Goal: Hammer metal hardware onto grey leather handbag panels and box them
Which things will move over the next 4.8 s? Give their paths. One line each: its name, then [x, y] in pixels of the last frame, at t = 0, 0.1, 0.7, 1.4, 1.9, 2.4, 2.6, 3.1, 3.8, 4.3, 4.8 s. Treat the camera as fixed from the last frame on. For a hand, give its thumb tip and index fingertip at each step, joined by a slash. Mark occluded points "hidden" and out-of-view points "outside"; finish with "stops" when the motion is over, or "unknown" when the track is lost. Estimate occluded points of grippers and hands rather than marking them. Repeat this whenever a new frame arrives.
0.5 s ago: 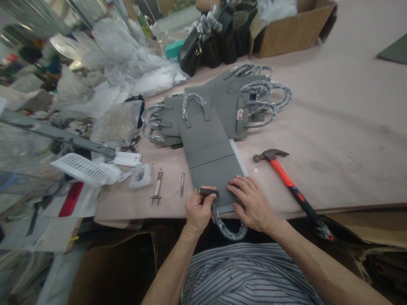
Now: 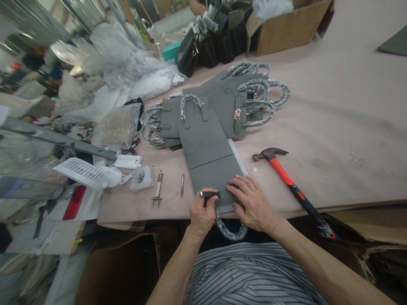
claw hammer with red and black handle: [292, 186] [292, 186] [292, 186] [292, 186] [292, 186] [292, 186] [292, 186] [292, 186] [289, 185] [307, 183] [288, 212]
right hand: [236, 203]/[226, 188] [236, 203]/[226, 188] [236, 203]/[227, 189] [236, 203]/[226, 189] [237, 203]/[227, 189] [236, 204]/[227, 189] [237, 203]/[227, 189] [236, 204]/[227, 189] [290, 189]/[290, 182] [288, 194]/[291, 204] [289, 230]/[301, 237]

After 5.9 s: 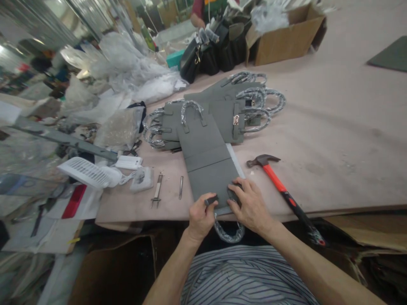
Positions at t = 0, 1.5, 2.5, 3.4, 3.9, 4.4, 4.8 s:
claw hammer with red and black handle: [282, 191] [282, 191] [282, 191] [281, 194] [309, 186] [270, 220] [284, 187]
flat dark metal punch: [211, 200] [212, 196] [217, 197] stops
left hand: [213, 201]/[216, 197] [215, 197]/[218, 194] [218, 198]/[222, 194] [220, 197]/[223, 195] stops
right hand: [231, 199]/[228, 188] [230, 199]/[228, 187] [230, 199]/[229, 187] [280, 199]/[280, 197] [284, 199]/[292, 210] [275, 226]/[292, 236] [282, 186]/[286, 198]

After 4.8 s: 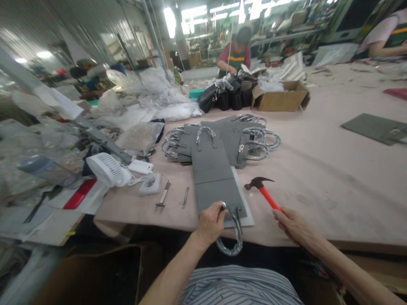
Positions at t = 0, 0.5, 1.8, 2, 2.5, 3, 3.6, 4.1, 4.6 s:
claw hammer with red and black handle: [277, 208] [276, 211] [276, 211] [276, 211] [276, 211] [276, 211] [273, 209] [283, 199] [255, 218]
flat dark metal punch: [223, 207] [214, 200] [176, 196] [171, 195] stops
thin round steel punch: [186, 197] [186, 197] [187, 193] [211, 198] [214, 202] [214, 203] [221, 208] stops
left hand: [223, 209]/[226, 206] [215, 198]/[217, 199] [192, 187]/[189, 191] [211, 193]/[206, 192] [215, 199]/[214, 200] [215, 202]/[217, 203] [221, 208]/[225, 208] stops
right hand: [275, 207]/[278, 218] [229, 214]/[226, 200] [229, 214]/[226, 200] [229, 214]/[226, 200] [229, 214]/[226, 200] [229, 214]/[226, 200] [272, 209]/[273, 208] [268, 202]/[274, 214] [268, 214]/[274, 227]

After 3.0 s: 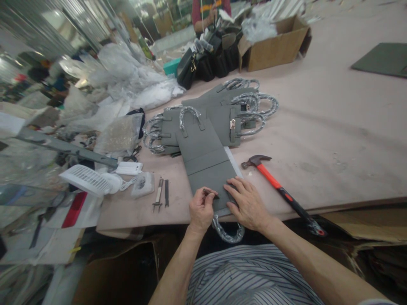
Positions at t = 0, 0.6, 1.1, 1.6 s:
claw hammer with red and black handle: [280, 188] [276, 186] [288, 185] [253, 216]
thin round steel punch: [211, 194] [218, 199] stops
left hand: [212, 193]/[214, 193] [218, 198]/[222, 197] stops
right hand: [229, 201]/[224, 187] [276, 187]/[276, 185] [269, 192]/[278, 203] [269, 212]/[279, 223]

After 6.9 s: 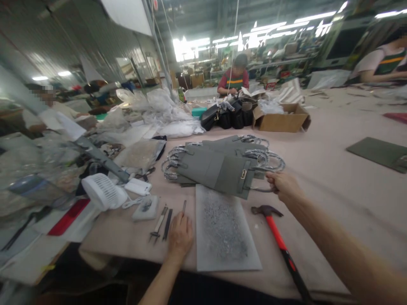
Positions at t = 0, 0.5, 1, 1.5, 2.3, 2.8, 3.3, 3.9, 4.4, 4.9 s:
two-pronged metal punch: [159, 223] [159, 223] [159, 223] [161, 212] [160, 220] [193, 233] [187, 237] [185, 249] stops
grey leather handbag panel with metal clasp: [218, 169] [227, 206] [222, 207] [221, 204] [218, 204] stops
left hand: [188, 221]/[189, 217] [187, 219]/[190, 216] [188, 222]/[191, 217] [161, 216]/[162, 216] [170, 220]/[165, 223] [202, 238]/[201, 230] [198, 239]/[199, 232] [197, 250]/[198, 247] stops
right hand: [266, 175]/[270, 179] [256, 278]/[258, 286] [241, 283]/[242, 289] [246, 254]/[252, 235] [231, 255]/[239, 228] [230, 256]/[239, 228] stops

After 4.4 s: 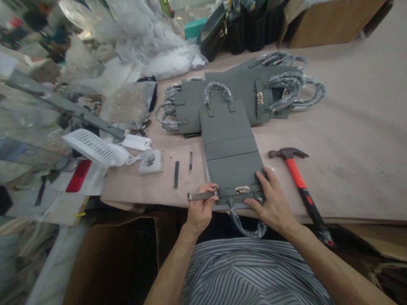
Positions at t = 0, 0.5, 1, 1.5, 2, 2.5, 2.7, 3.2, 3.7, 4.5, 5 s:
two-pronged metal punch: [203, 196] [201, 197] [206, 204] [208, 205] [207, 205] [211, 208] [210, 208] [212, 208] [210, 204] [207, 196] [207, 196]
left hand: [215, 195]/[215, 193] [214, 196]/[214, 194] [216, 200]/[218, 196] [218, 201]/[218, 198] [217, 200]/[219, 198] [220, 202]/[221, 199] [219, 201]/[220, 198] [220, 202]/[221, 198] [217, 199]/[219, 196] [217, 195]/[218, 193] [216, 195]/[216, 193]

